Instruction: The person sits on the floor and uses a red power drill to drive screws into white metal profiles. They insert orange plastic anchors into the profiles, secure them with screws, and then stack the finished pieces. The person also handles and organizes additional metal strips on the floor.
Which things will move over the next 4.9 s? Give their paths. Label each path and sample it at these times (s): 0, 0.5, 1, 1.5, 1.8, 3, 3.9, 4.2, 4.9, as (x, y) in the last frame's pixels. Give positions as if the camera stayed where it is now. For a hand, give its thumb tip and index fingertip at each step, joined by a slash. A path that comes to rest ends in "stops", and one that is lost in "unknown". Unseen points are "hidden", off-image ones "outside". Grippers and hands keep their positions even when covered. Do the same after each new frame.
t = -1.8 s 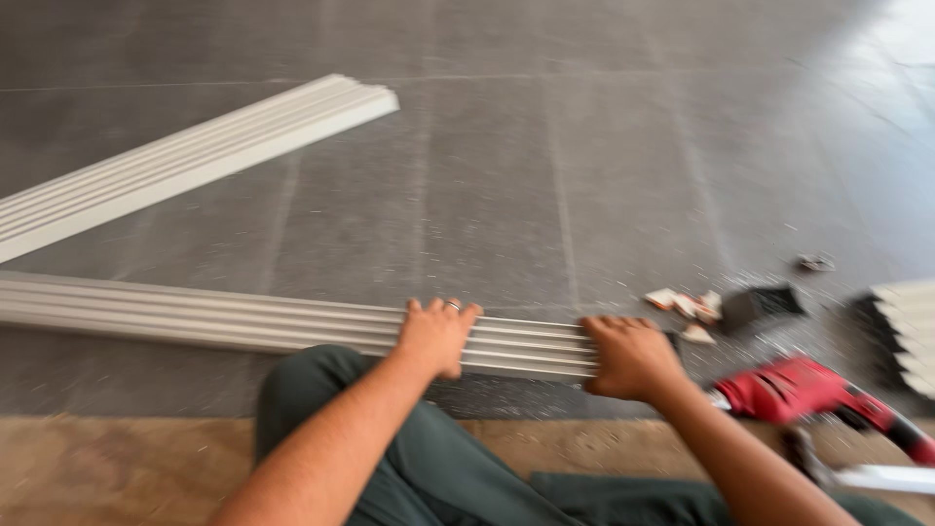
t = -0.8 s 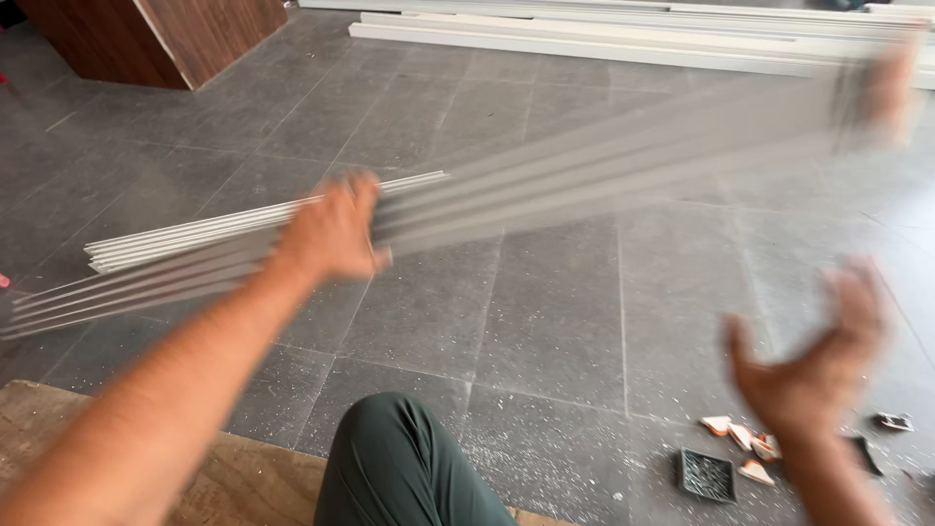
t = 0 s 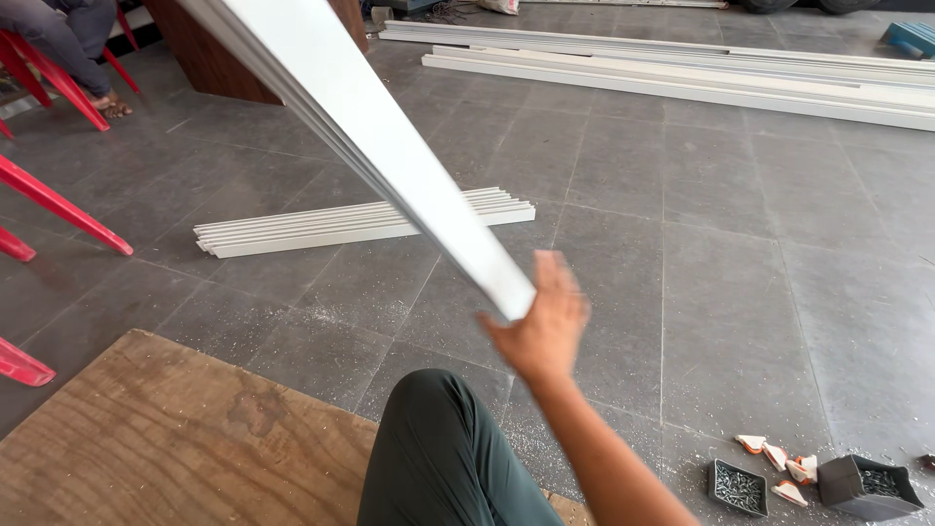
bundle of long white metal profiles: (351, 124) (406, 294) (434, 390) (443, 418) (471, 441) (476, 458) (481, 472) stops
white and orange plastic insert: hidden hidden hidden hidden hidden (735, 487) outside outside outside
left hand: (249, 142)/(202, 151) (233, 231)/(264, 241) (309, 340)/(313, 356) (559, 471)/(551, 388) outside/(600, 438) outside/(611, 454) outside/(610, 468) stops
right hand: (484, 320)/(545, 256) (780, 341)/(825, 285) (825, 452)/(802, 373) (630, 509)/(615, 448) (611, 521)/(619, 449) (754, 495)/(748, 488) outside outside outside

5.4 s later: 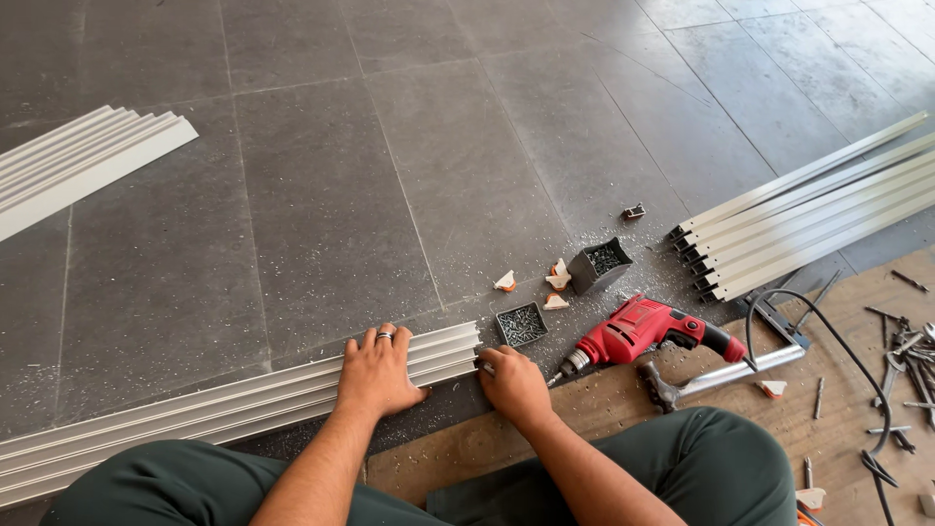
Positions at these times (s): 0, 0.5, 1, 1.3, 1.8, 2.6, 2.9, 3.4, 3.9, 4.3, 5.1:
bundle of long white metal profiles: (241, 408) (245, 408) (244, 413) (246, 416) (247, 417) (242, 428) (248, 427) stops
white and orange plastic insert: (486, 367) (514, 361) (505, 368) (494, 363) (501, 365) (526, 376) (516, 380) (504, 373) (498, 377) (492, 380) (474, 384)
left hand: (423, 397)/(399, 333) (428, 396)/(419, 330) (445, 392)/(446, 381) (450, 397)/(452, 376) (447, 397)/(447, 382) (437, 406)/(435, 336) (435, 409)/(422, 341) stops
right hand: (482, 370)/(481, 359) (504, 357)/(510, 355) (487, 374)/(489, 367) (483, 370)/(477, 363) (488, 366)/(493, 368) (520, 383)/(515, 375) (506, 373)/(506, 367) (514, 366)/(508, 359) (511, 370)/(502, 366) (502, 373)/(499, 370) (480, 344)/(474, 341)

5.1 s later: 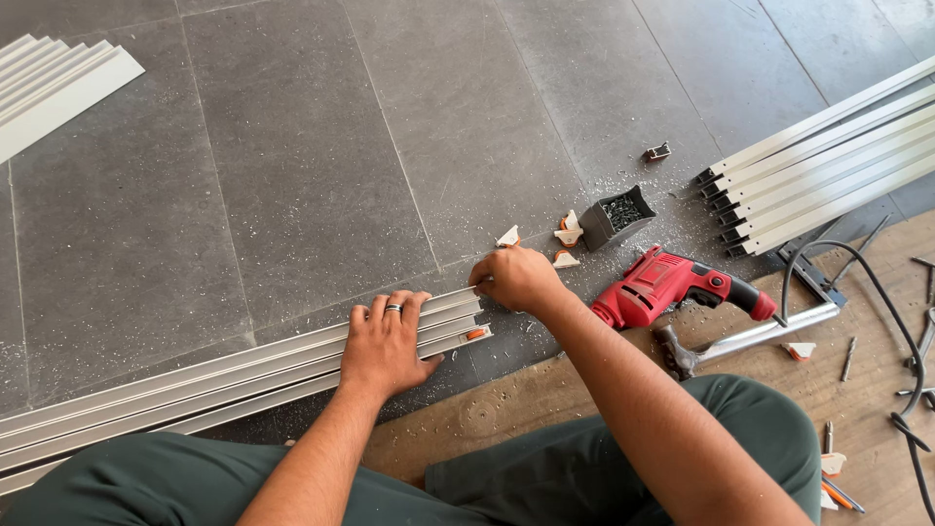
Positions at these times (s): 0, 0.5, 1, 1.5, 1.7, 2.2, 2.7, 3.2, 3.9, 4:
white and orange plastic insert: (508, 237) (508, 237) (502, 235) (476, 271) (473, 291) (483, 286) (464, 293) (453, 306) stops
white and orange plastic insert: (564, 260) (564, 260) (564, 260) (564, 260) (564, 260) (564, 260) (564, 260) (561, 255) (517, 251) (499, 266)
right hand: (483, 288)/(476, 284) (558, 192)/(541, 180) (510, 246)/(503, 232) (514, 258)/(504, 255) (506, 278)/(499, 271) (503, 276)/(496, 275) (484, 286)/(484, 279) (574, 257)/(565, 235) (533, 257)/(536, 248) (517, 271)/(520, 261)

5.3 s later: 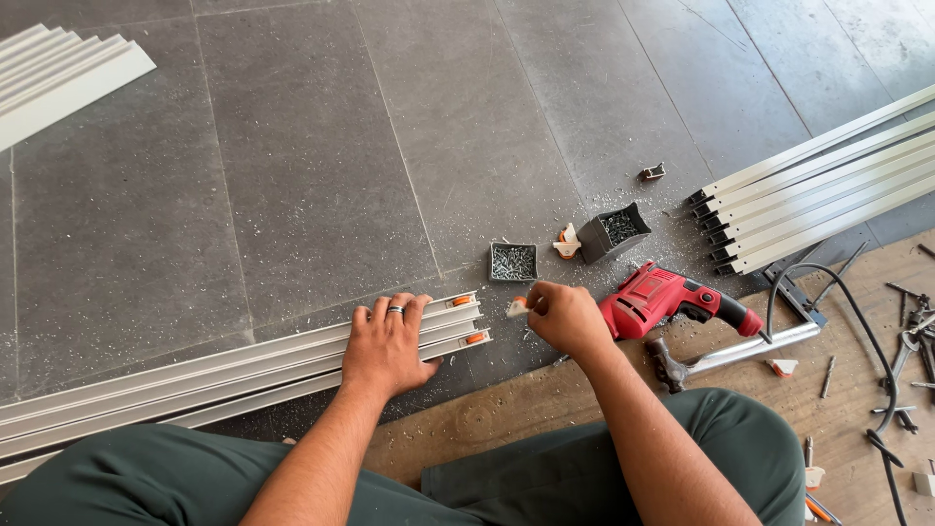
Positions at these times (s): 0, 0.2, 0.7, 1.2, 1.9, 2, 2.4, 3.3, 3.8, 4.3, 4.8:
bundle of long white metal profiles: (241, 380) (242, 379) (246, 385) (246, 389) (235, 396) (235, 397) (240, 394) (239, 391) (259, 358) stops
red power drill: (656, 295) (656, 295) (656, 295) (656, 295) (656, 295) (656, 295) (656, 295) (656, 295) (632, 288) (631, 280) (692, 255)
white and orange plastic insert: (519, 307) (517, 315) (495, 308) (468, 318) stops
white and orange plastic insert: (567, 240) (567, 240) (567, 240) (567, 240) (562, 267) (563, 270) (505, 318) (456, 335) stops
left hand: (435, 366)/(419, 297) (434, 368)/(418, 298) (434, 371)/(417, 302) (434, 372)/(418, 303) (434, 379)/(418, 308) (434, 380)/(418, 309) (432, 377)/(416, 307) (438, 371)/(418, 302) (490, 278)/(482, 257) (495, 256)/(490, 256) (499, 274)/(504, 275)
right hand: (534, 316)/(533, 306) (532, 323)/(526, 313) (505, 316)/(498, 300) (493, 323)/(487, 288) (570, 280)/(560, 260) (570, 277)/(563, 263) (524, 310)/(519, 303) (551, 284)/(548, 274) (654, 255)/(678, 275) (637, 244)/(670, 275) (753, 211)/(723, 277)

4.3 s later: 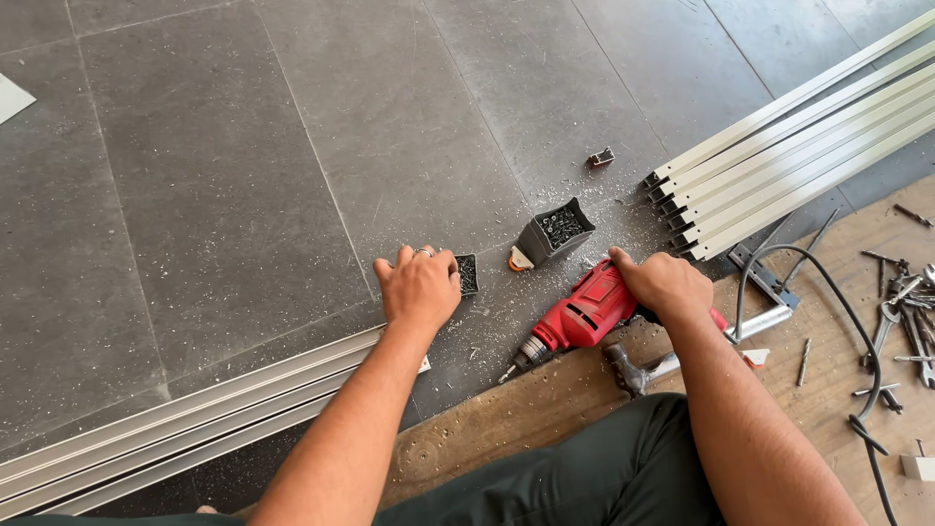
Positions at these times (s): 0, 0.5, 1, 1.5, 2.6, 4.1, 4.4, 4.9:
bundle of long white metal profiles: (212, 419) (212, 419) (212, 419) (212, 419) (182, 440) (233, 450) (240, 454) (211, 461)
red power drill: (602, 302) (662, 280) (617, 283) (559, 298) (643, 402) (559, 434) (566, 440) (544, 445)
small metal screw: hidden (466, 310) (450, 304) (383, 298) hidden hidden hidden hidden
left hand: (455, 276)/(449, 276) (450, 307)/(456, 306) (430, 311)/(440, 302) (367, 304)/(375, 295) (455, 384)/(457, 341) (459, 402)/(466, 351) (448, 397)/(463, 350) (463, 395)/(443, 304)
right hand: (613, 250)/(653, 280) (738, 216)/(708, 289) (699, 225)/(666, 288) (627, 242)/(587, 266) (655, 403)/(612, 295) (565, 414)/(522, 329) (568, 416)/(520, 324) (571, 428)/(539, 361)

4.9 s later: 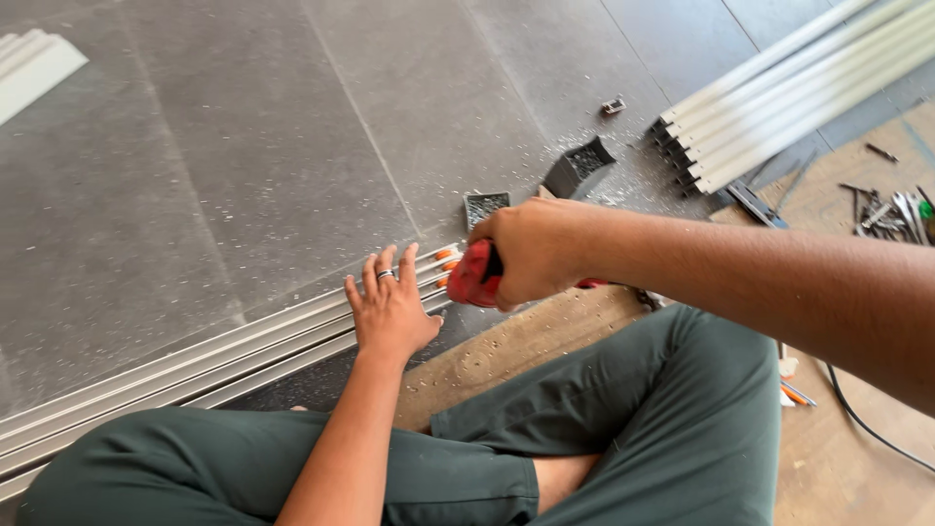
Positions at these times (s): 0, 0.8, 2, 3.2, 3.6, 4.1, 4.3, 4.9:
bundle of long white metal profiles: (226, 365) (214, 372) (201, 388) (201, 388) (201, 388) (174, 392) (189, 384) (206, 379)
red power drill: (476, 275) (481, 277) (560, 249) (512, 252) (515, 257) (538, 246) (516, 253) (473, 261)
small metal screw: hidden hidden hidden (374, 220) (372, 241) (424, 281) hidden hidden
left hand: (438, 322)/(410, 245) (417, 320)/(409, 262) (458, 262)/(450, 255) (361, 219)/(373, 217) (363, 237)/(369, 231) (390, 297)/(419, 282) (395, 309)/(431, 294) (412, 321)/(439, 293)
right hand: (515, 301)/(489, 261) (527, 299)/(483, 259) (572, 257)/(560, 244) (544, 274)/(519, 232) (542, 287)/(518, 234) (563, 279)/(524, 220) (539, 285)/(502, 222) (502, 298)/(475, 242)

